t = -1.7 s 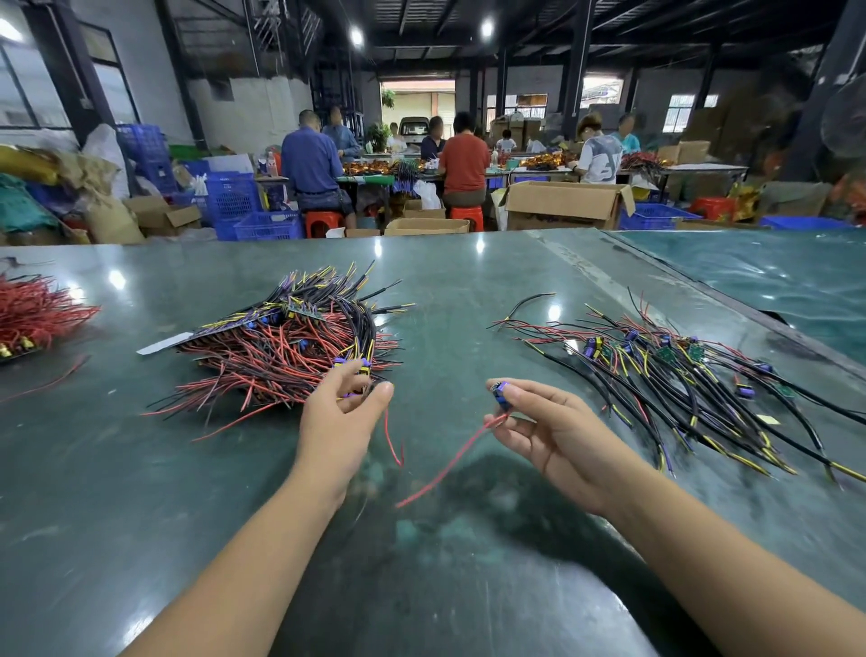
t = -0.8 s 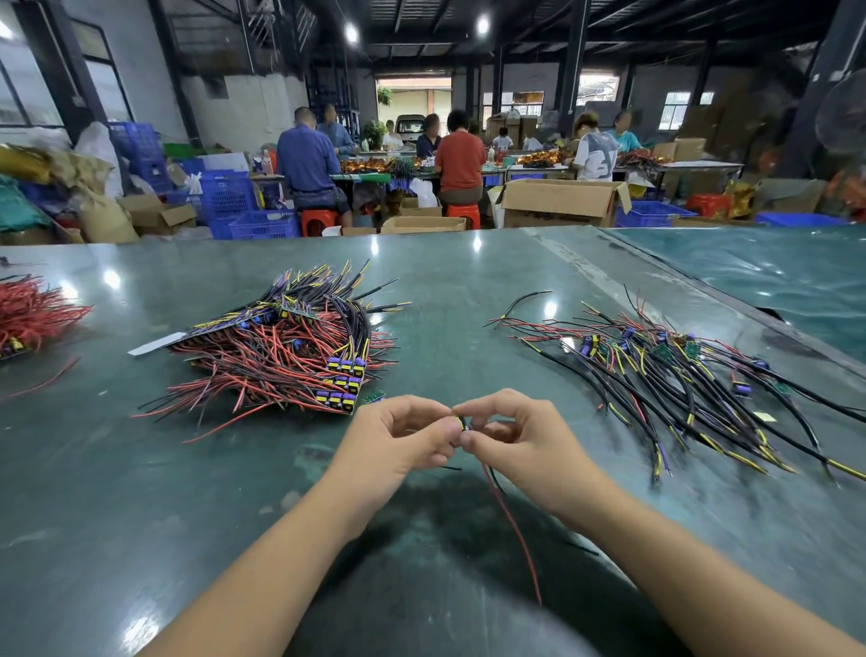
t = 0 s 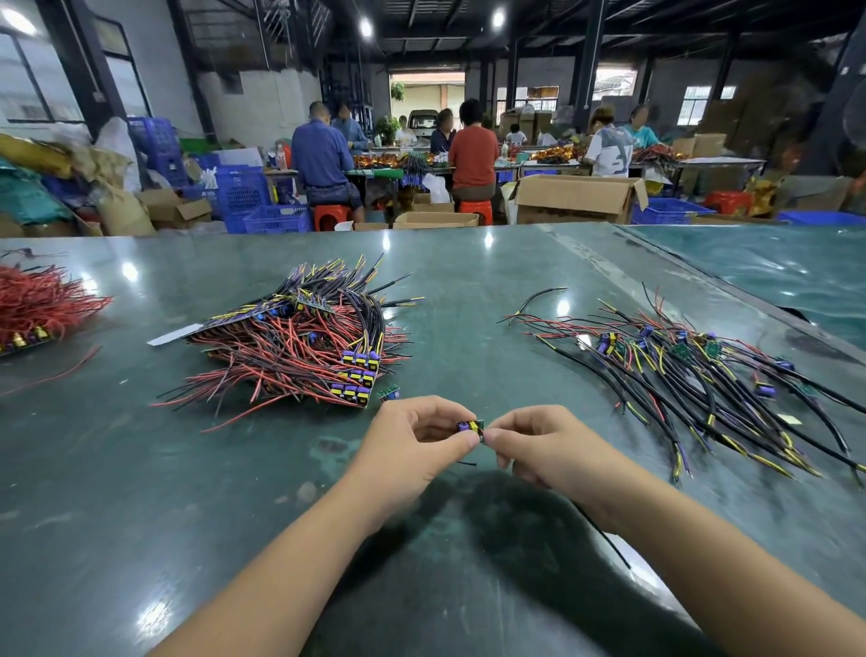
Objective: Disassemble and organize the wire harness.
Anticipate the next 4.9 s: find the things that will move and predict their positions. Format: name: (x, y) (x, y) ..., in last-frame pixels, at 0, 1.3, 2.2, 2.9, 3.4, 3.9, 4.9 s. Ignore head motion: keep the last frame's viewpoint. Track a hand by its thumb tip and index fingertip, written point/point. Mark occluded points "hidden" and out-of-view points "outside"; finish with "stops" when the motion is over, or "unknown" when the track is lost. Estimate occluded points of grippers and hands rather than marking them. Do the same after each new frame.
small circuit module with wires: (471, 428) (434, 412) (453, 409) hidden hidden hidden hidden
small circuit module with wires: (390, 396) (390, 396) (390, 396) (390, 396) (398, 395) (412, 406) (465, 414)
left hand: (476, 438)/(480, 426) (429, 419)/(433, 410) (445, 408)/(447, 391) (387, 428)/(409, 401) (395, 423)/(414, 408) (410, 414)/(413, 408) (471, 425)/(468, 404)
right hand: (482, 433)/(485, 455) (570, 413)/(570, 418) (494, 425)/(473, 419) (518, 418)/(507, 403) (464, 463)/(437, 460) (472, 450)/(446, 440) (457, 434)/(452, 447)

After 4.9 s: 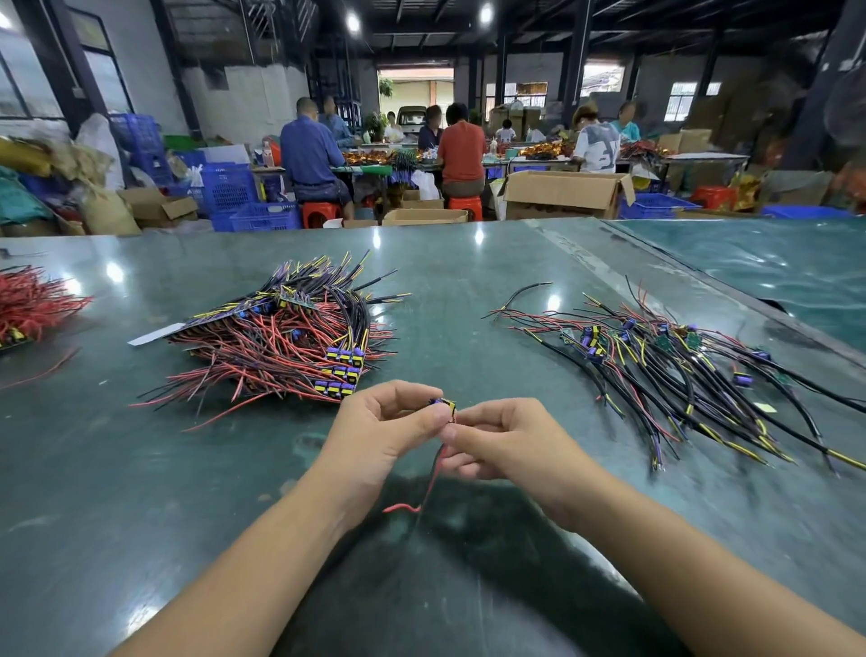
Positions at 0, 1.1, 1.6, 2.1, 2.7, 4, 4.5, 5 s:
small circuit module with wires: (444, 406) (434, 411) (404, 393) (395, 391) (386, 367) (626, 348) hidden hidden
panel of joined wired circuit modules: (341, 371) (341, 371) (341, 371) (341, 371) (341, 371) (341, 371) (342, 369) (369, 343)
left hand: (450, 417)/(448, 397) (431, 416)/(435, 398) (396, 393)/(398, 386) (385, 388)/(390, 382) (366, 367)/(380, 363) (346, 381)/(346, 357) (358, 351)/(338, 347) (385, 353)/(359, 316)
right hand: (438, 427)/(433, 440) (454, 425)/(460, 442) (491, 418)/(501, 427) (514, 406)/(522, 416) (523, 364)/(522, 381) (616, 351)/(633, 361) (482, 402)/(464, 398) (474, 403)/(450, 396)

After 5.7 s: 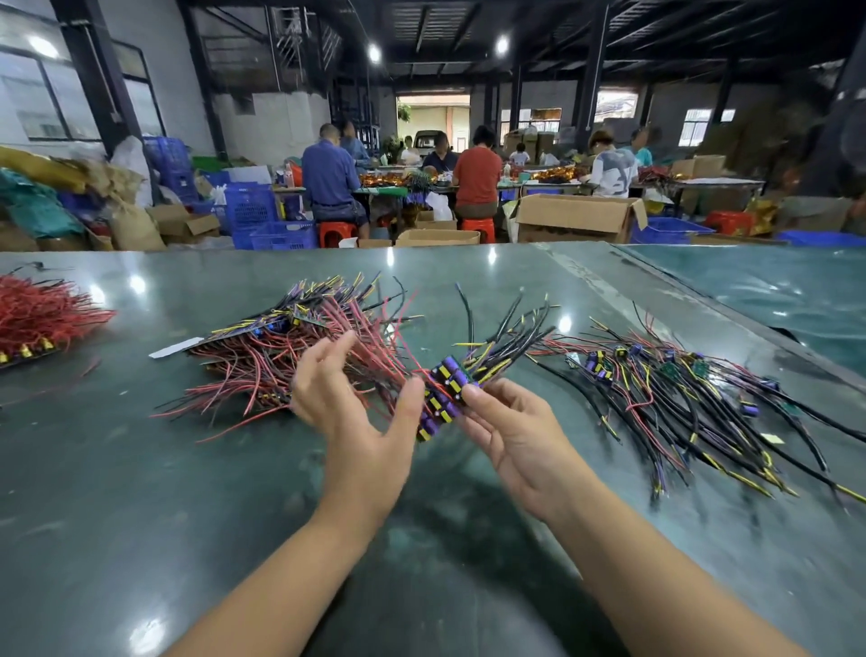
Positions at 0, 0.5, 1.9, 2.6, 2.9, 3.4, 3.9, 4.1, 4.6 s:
panel of joined wired circuit modules: (444, 393) (440, 386) (442, 401) (432, 405) (443, 392) (361, 362) (429, 318) (441, 313) (423, 377)
small circuit module with wires: hidden hidden hidden hidden (404, 420) (337, 378) (304, 370) (259, 346) (344, 353)
small circuit module with wires: hidden hidden hidden hidden (398, 401) (330, 371) (291, 355) (240, 337) (325, 345)
small circuit module with wires: hidden hidden hidden hidden (394, 384) (334, 362) (279, 342) (222, 328) (306, 339)
left hand: (421, 383)/(361, 334) (406, 378)/(420, 369) (433, 404)/(437, 393) (426, 396)/(433, 387) (409, 392)/(415, 382) (338, 344)/(352, 341) (295, 331)/(294, 333) (243, 311)/(246, 326) (335, 328)/(322, 326)
right hand: (462, 389)/(469, 391) (470, 383)/(468, 384) (464, 388)/(452, 377) (466, 380)/(450, 371) (467, 383)/(454, 365) (418, 362)/(410, 367) (466, 322)/(425, 327) (475, 310)/(446, 307) (397, 353)/(382, 375)

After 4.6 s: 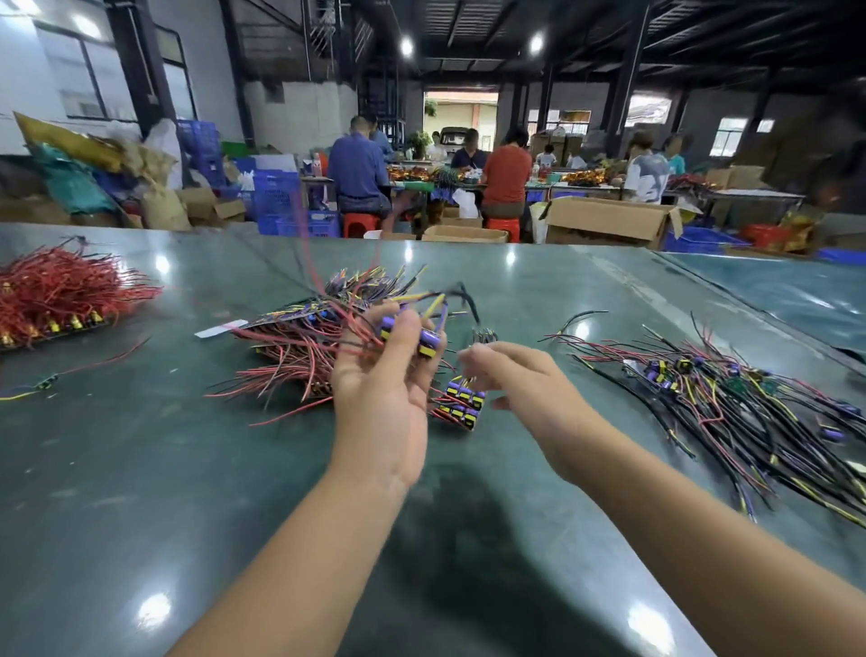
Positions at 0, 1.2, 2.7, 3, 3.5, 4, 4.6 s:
small circuit module with wires: (428, 344) (560, 420) (604, 400) (566, 423) (545, 411) (527, 427) (479, 400)
small circuit module with wires: (409, 335) (522, 412) hidden hidden hidden hidden hidden
small circuit module with wires: (390, 326) (503, 406) hidden hidden hidden hidden hidden
left hand: (420, 318)/(406, 314) (521, 418)/(526, 401) (524, 391)/(543, 386) (504, 378)/(522, 383) (502, 401)/(511, 391) (490, 409)/(497, 402) (447, 391)/(454, 384)
right hand: (470, 348)/(453, 370) (547, 419)/(527, 415) (580, 403)/(560, 393) (539, 433)/(521, 421) (545, 432)/(544, 422) (552, 457)/(548, 466) (605, 442)/(594, 432)

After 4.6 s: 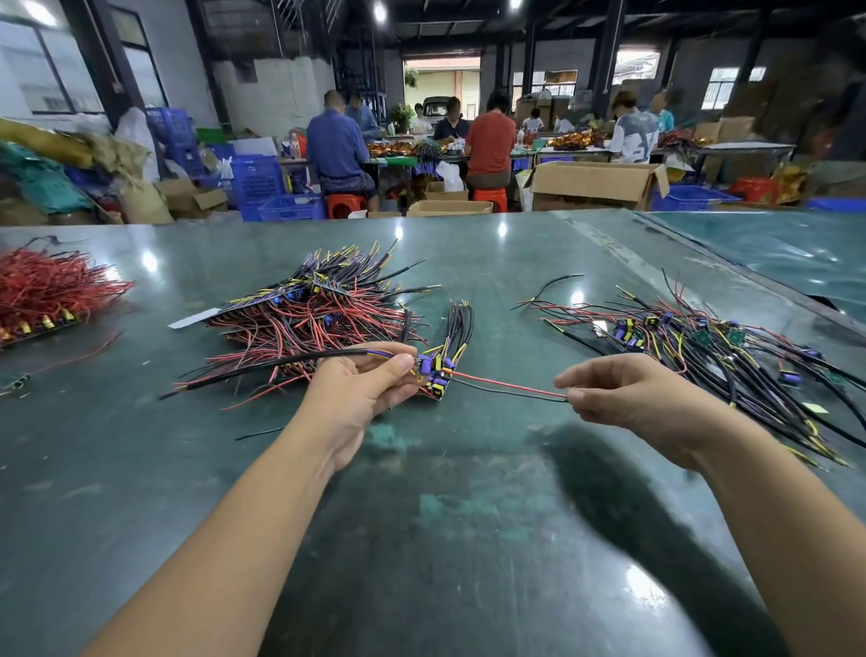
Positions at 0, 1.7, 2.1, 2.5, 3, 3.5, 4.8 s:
small circuit module with wires: (430, 366) (600, 314) (608, 267) (614, 231) (583, 325) stops
small circuit module with wires: hidden (383, 396) hidden hidden hidden (382, 394) (505, 350)
small circuit module with wires: hidden (374, 397) hidden hidden hidden hidden (497, 356)
left hand: (408, 361)/(414, 354) (355, 316)/(377, 313) (371, 311)/(394, 306) (365, 319)/(389, 309) (369, 325)/(391, 314) (393, 388)/(378, 353) (404, 326)/(343, 290)
right hand: (566, 400)/(555, 391) (577, 317)/(563, 315) unknown

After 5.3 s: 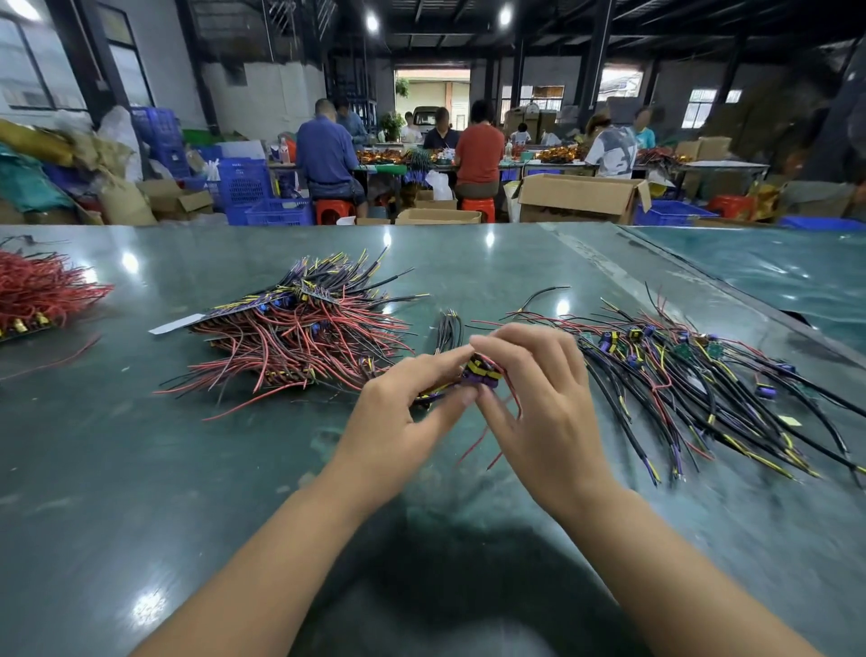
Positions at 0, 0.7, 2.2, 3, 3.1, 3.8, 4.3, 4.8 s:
small circuit module with wires: (483, 371) (462, 378) (581, 339) (465, 400) (466, 411) (461, 428) stops
small circuit module with wires: (475, 377) (449, 375) (366, 369) stops
left hand: (473, 391)/(483, 341) (469, 396)/(463, 368) (348, 361)/(346, 359) (444, 413)/(451, 422) (444, 421)/(449, 429) (440, 437)/(443, 450) (431, 428)/(438, 439) (429, 429)/(436, 441)
right hand: (479, 372)/(479, 330) (468, 399)/(463, 373) (579, 321)/(574, 335) (484, 401)/(475, 402) (487, 407)/(476, 411) (537, 413)/(546, 428) (592, 386)/(588, 385) (597, 388)/(587, 385)

